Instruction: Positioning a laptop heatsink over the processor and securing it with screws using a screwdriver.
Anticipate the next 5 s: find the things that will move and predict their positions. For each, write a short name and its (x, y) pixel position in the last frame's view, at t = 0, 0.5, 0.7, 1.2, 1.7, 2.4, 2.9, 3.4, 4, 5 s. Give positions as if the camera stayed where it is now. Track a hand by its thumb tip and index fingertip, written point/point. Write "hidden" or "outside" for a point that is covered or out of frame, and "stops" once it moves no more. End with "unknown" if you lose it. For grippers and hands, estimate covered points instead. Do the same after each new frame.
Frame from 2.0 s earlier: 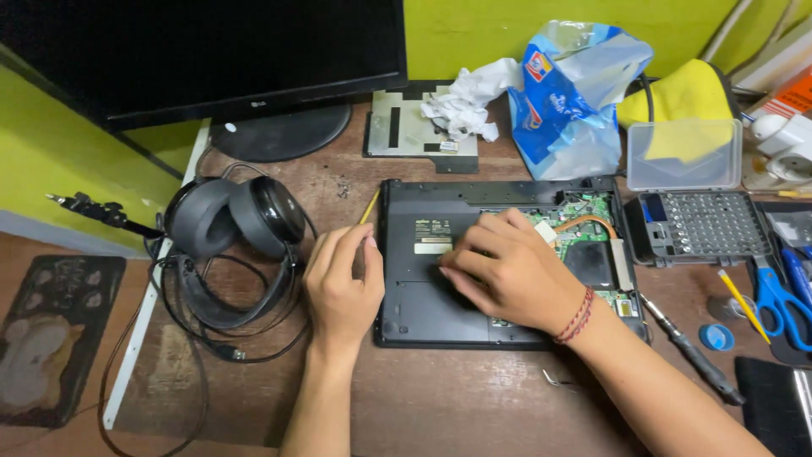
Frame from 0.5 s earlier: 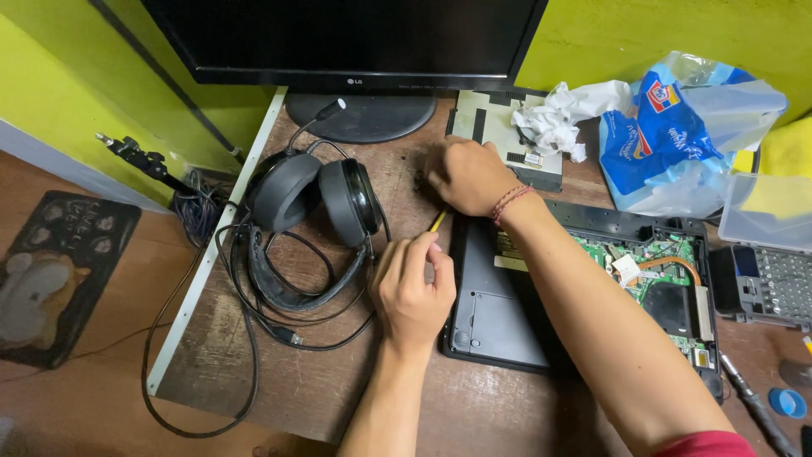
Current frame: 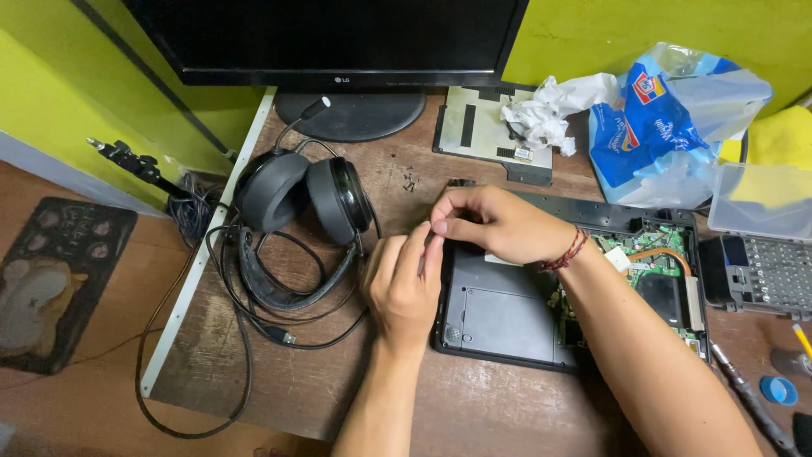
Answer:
yellow and black screwdriver: (422, 258) (429, 224) (425, 230) (413, 235) (502, 191) (495, 243) (532, 236) (575, 231) (587, 237) (726, 263)
tiny screw: hidden hidden hidden hidden hidden hidden (447, 272) (466, 276) (475, 282) (611, 299)
left hand: (437, 229)/(430, 220) (431, 229)/(431, 228) (416, 231)/(419, 224) (406, 286)/(388, 249) (413, 235)/(411, 230) (432, 293)/(429, 265) (423, 277)/(429, 257) (447, 288)/(458, 267) (464, 293)/(468, 279) (589, 301)/(593, 298)
right hand: (434, 222)/(435, 235) (445, 217)/(447, 222) (440, 249)/(442, 244) (402, 255)/(407, 247) (520, 195)/(543, 142) (509, 242)/(532, 202) (563, 227)/(586, 190) (624, 216)/(612, 208) (639, 226)/(639, 210) (776, 258)/(809, 210)

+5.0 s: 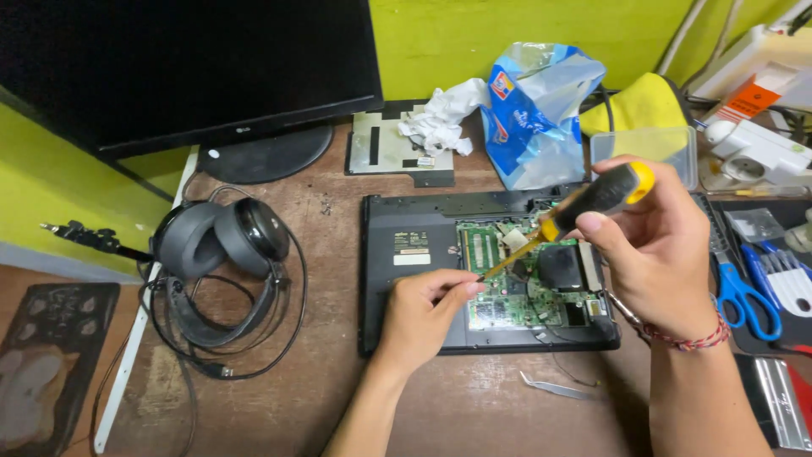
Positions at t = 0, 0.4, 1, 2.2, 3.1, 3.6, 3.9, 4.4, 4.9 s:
yellow and black screwdriver: (549, 228) (582, 185) (548, 197) (543, 192) (545, 196) (562, 201) (570, 213) (581, 210) (560, 212)
tiny screw: (480, 279) (531, 254) (526, 263) (524, 264) (525, 263) (554, 260) (560, 255) hidden hidden
left hand: (474, 284)/(480, 282) (520, 256)/(522, 252) (511, 267)/(513, 265) (509, 266)/(512, 268) (508, 266)/(515, 265) (476, 256)/(516, 244) stops
right hand: (580, 217)/(600, 171) (590, 166)/(612, 134) (538, 189)/(563, 147) (530, 193)/(553, 154) (529, 204)/(553, 164) (548, 211)/(544, 153) (572, 208)/(546, 172) (545, 207)/(553, 204) (526, 203)/(549, 198)

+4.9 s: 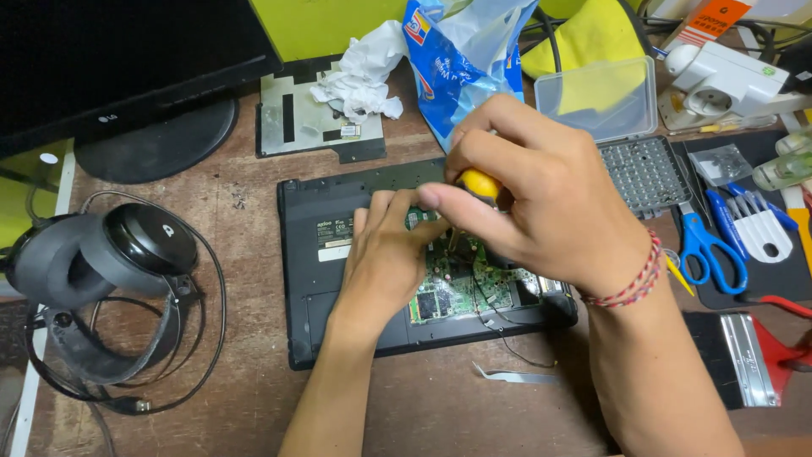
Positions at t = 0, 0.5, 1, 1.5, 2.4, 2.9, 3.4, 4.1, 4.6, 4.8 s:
yellow and black screwdriver: (475, 197) (514, 212) (476, 215) (479, 203) (475, 218) (475, 203) (491, 202) (488, 211) (480, 207) (489, 203)
right hand: (428, 190)/(461, 179) (478, 237)/(477, 240) (453, 257)/(446, 214) (464, 210)/(443, 215) (432, 258)/(485, 208) (453, 213)/(411, 208) (440, 191)/(459, 220) (438, 221)/(445, 233) (455, 229)/(444, 232) (470, 223)/(454, 227)

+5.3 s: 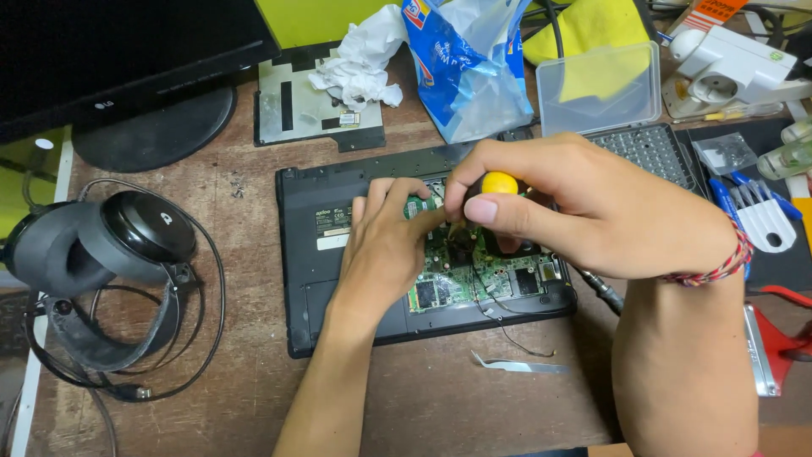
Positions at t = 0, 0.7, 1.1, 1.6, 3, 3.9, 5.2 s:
yellow and black screwdriver: (494, 189) (481, 191) (520, 128) (283, 167) (241, 181) (271, 191) (283, 184)
tiny screw: hidden hidden hidden hidden (239, 197) (255, 206) (261, 199)
left hand: (406, 231)/(450, 218) (409, 230)/(455, 208) (411, 207)/(435, 188) (256, 235)/(259, 221) (256, 233)/(252, 209) (254, 211)/(248, 205) (255, 211)/(253, 205)
right hand: (472, 203)/(456, 217) (494, 154)/(477, 174) (577, 85)/(593, 56) (319, 165)/(320, 142) (264, 174)/(260, 156) (303, 180)/(303, 157) (316, 173)/(315, 150)

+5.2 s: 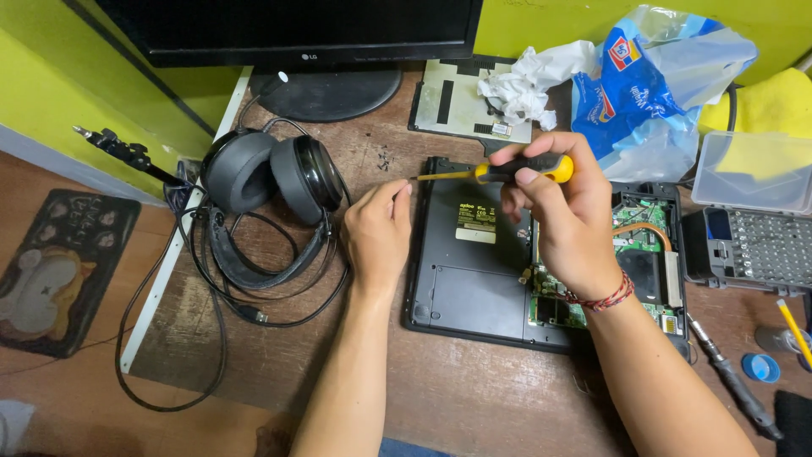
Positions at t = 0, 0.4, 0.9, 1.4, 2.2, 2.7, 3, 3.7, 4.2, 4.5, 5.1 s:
yellow and black screwdriver: (486, 173) (513, 166) (515, 167) (548, 177) (737, 219) (748, 186) (729, 175) (716, 161) (711, 159) (718, 158) (718, 173)
tiny screw: (414, 179) (426, 180) (429, 181) (461, 204) (593, 245) (598, 223) (595, 217) (594, 215) (594, 216) (638, 212) hidden
left hand: (407, 187)/(408, 181) (420, 185)/(422, 178) (421, 185)/(426, 177) (453, 211)/(456, 202) (589, 252)/(596, 246) (589, 226)/(592, 227) (583, 217)/(589, 219) (579, 215)/(587, 218) (581, 214)/(589, 215) (616, 216)/(618, 201) (615, 207)/(622, 205)
right hand: (524, 171)/(530, 151) (567, 149)/(570, 133) (571, 151)/(573, 135) (605, 155)/(606, 138) (808, 198)/(811, 177) (749, 161)/(758, 138) (738, 150)/(734, 119) (707, 155)/(704, 125) (697, 159)/(693, 122) (726, 155)/(712, 101) (737, 158)/(704, 114)

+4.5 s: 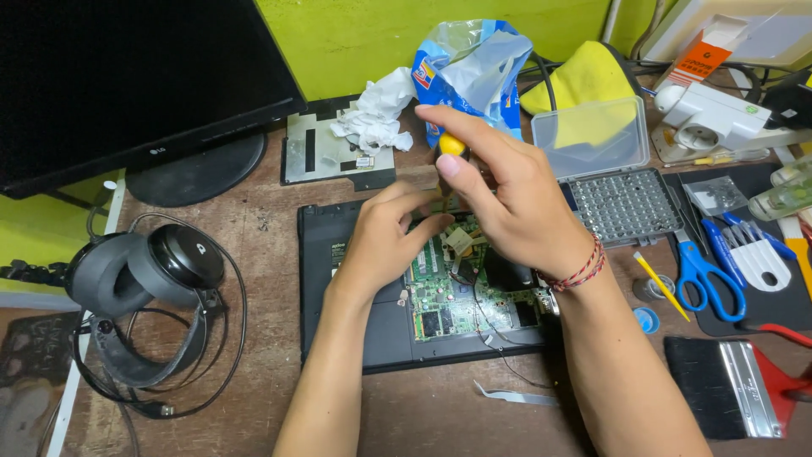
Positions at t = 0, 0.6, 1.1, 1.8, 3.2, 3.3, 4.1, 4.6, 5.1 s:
yellow and black screwdriver: (448, 163) (448, 177) (431, 180) (441, 185) (430, 178) (433, 184) (445, 184) stops
tiny screw: (445, 216) hidden hidden hidden (424, 222) stops
left hand: (449, 220)/(448, 205) (444, 212)/(453, 208) (438, 210)/(446, 207) (447, 220)/(448, 209) (407, 190)/(418, 198) (407, 190)/(419, 192) (407, 192)/(422, 201) (410, 194)/(424, 192) (410, 193)/(424, 194)
right hand: (447, 161)/(426, 116) (449, 162)/(421, 130) (440, 163)/(417, 117) (430, 158)/(437, 128) (439, 158)/(418, 126) (428, 163)/(440, 132) (434, 153)/(426, 136) (419, 169)/(437, 144) (424, 163)/(453, 139)

